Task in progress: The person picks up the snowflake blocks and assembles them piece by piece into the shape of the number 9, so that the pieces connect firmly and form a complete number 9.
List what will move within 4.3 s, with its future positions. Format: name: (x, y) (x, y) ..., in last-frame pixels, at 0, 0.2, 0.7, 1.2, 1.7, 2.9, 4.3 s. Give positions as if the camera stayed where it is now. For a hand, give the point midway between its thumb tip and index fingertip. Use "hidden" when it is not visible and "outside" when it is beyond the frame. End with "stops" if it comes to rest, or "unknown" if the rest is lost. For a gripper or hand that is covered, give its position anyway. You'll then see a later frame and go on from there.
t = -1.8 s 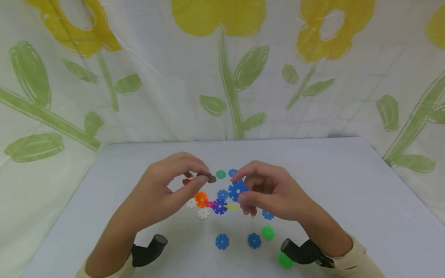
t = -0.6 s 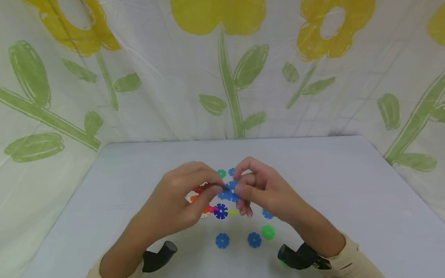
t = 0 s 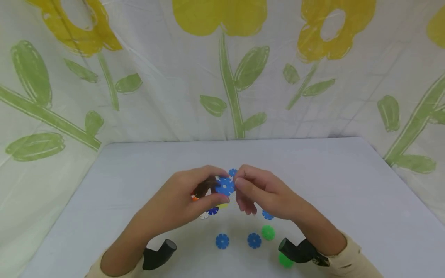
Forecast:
multicolored snowflake block chain: (197, 196) (194, 190) (192, 184) (192, 185) (197, 188) (210, 198) (187, 188)
blue snowflake block: (225, 187) (217, 181) (212, 179) (213, 180) (216, 178) (223, 195) (200, 172)
blue snowflake block: (254, 240) (254, 240) (253, 241) (249, 241) (241, 180) (237, 194) (212, 170)
left hand: (225, 191) (218, 186) (215, 184) (218, 185) (220, 184) (226, 201) (209, 176)
right hand: (235, 189) (229, 202) (248, 235) (243, 234) (235, 189) (234, 203) (220, 248)

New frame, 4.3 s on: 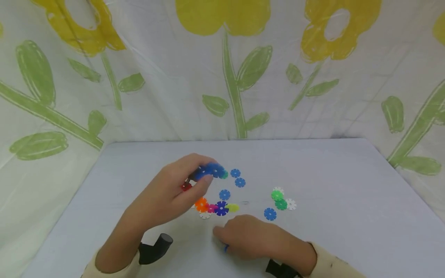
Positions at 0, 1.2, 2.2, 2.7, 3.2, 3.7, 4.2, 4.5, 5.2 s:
multicolored snowflake block chain: (189, 188) (205, 201) (213, 217) (213, 217) (204, 202) (204, 215) (199, 210) (199, 210) (203, 210)
blue snowflake block: (215, 171) (227, 184) (229, 189) (228, 188) (224, 185) (221, 186) (214, 181) stops
blue snowflake block: (226, 247) (240, 192) (242, 198) (241, 197) (233, 194) (232, 192) (226, 185) stops
left hand: (211, 176) (228, 188) (230, 195) (231, 194) (228, 194) (228, 196) (225, 190) stops
right hand: (221, 249) (241, 185) (242, 189) (242, 189) (236, 184) (235, 182) (265, 211) (266, 212) (262, 205)

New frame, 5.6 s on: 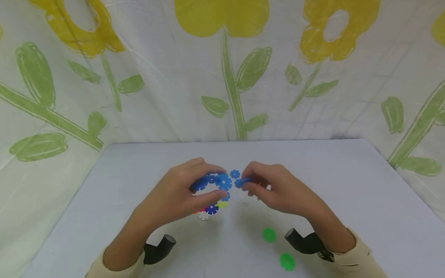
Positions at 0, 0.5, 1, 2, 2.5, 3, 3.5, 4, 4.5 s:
multicolored snowflake block chain: (200, 210) (200, 214) (199, 222) (186, 212) (193, 206) (193, 203) (202, 206) (209, 205) (211, 205)
blue snowflake block: (223, 182) (225, 182) (227, 184) (208, 179) (205, 176) hidden hidden hidden hidden
blue snowflake block: (244, 181) (243, 180) (242, 183) (221, 180) (218, 177) (217, 172) (226, 176) (230, 177) (232, 176)
blue snowflake block: (225, 197) (225, 197) hidden hidden (235, 213) (236, 196) (237, 191) (242, 187) (243, 183)
left hand: (222, 187) (225, 186) (227, 189) (213, 183) (210, 181) (213, 176) (221, 181) (226, 182) (229, 182)
right hand: (240, 188) (238, 189) (237, 193) (220, 208) (230, 210) (234, 195) (234, 187) (238, 181) (240, 176)

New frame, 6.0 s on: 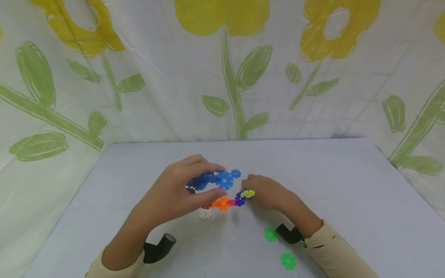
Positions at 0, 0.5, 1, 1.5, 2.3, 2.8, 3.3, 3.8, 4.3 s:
multicolored snowflake block chain: (205, 205) (201, 208) (197, 209) (202, 211) (204, 213) (205, 223) (203, 212) stops
blue snowflake block: hidden (253, 186) (242, 175) (241, 179) (241, 183) (240, 182) (232, 175) (225, 172) (227, 176)
left hand: (222, 185) (220, 184) (220, 180) (224, 184) (226, 187) (228, 187) (221, 182) (216, 177) (215, 179)
right hand: (244, 197) (248, 190) (237, 183) (236, 188) (235, 192) (233, 191) (237, 177) (240, 167) (234, 192)

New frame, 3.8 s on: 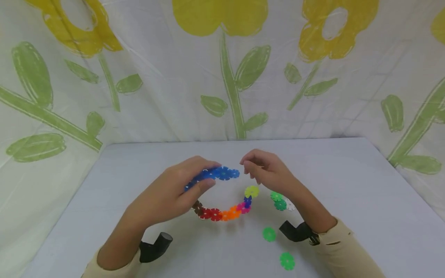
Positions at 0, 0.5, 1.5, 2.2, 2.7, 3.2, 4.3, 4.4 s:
multicolored snowflake block chain: (200, 210) (199, 212) (188, 197) (203, 207) (208, 211) (211, 211) (208, 208) (207, 204)
blue snowflake block: (225, 173) (226, 176) (204, 149) (226, 165) (233, 172) (236, 174) (231, 169) (229, 165)
blue snowflake block: (235, 174) (235, 174) (259, 175) (248, 174) (246, 177) (248, 181) (240, 174) (238, 168)
left hand: (215, 177) (215, 179) (194, 157) (219, 169) (227, 175) (229, 177) (223, 174) (220, 170)
right hand: (239, 168) (234, 193) (254, 180) (243, 174) (241, 180) (243, 180) (257, 160) (259, 155)

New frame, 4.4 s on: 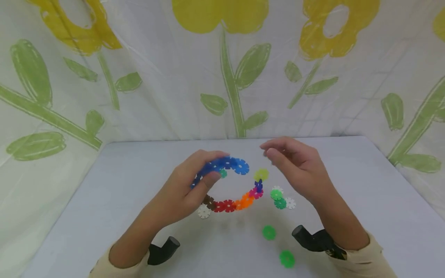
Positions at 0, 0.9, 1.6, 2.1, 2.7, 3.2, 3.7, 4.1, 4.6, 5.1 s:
multicolored snowflake block chain: (209, 202) (229, 200) (236, 211) (223, 209) (224, 212) (208, 205) (206, 207) (204, 199) (202, 201) (202, 203)
blue snowflake block: (241, 166) (220, 165) (226, 172) (222, 168) (217, 164) (203, 156) (204, 163) stops
white snowflake block: (277, 190) hidden hidden hidden hidden hidden hidden hidden (276, 182) (275, 179)
left hand: (221, 168) (222, 166) (228, 175) (225, 171) (218, 164) (203, 157) (205, 164) (208, 168) stops
right hand: (261, 153) (244, 169) (236, 176) (232, 175) (237, 169) (240, 168) (237, 174) (245, 169) (275, 189) (272, 180)

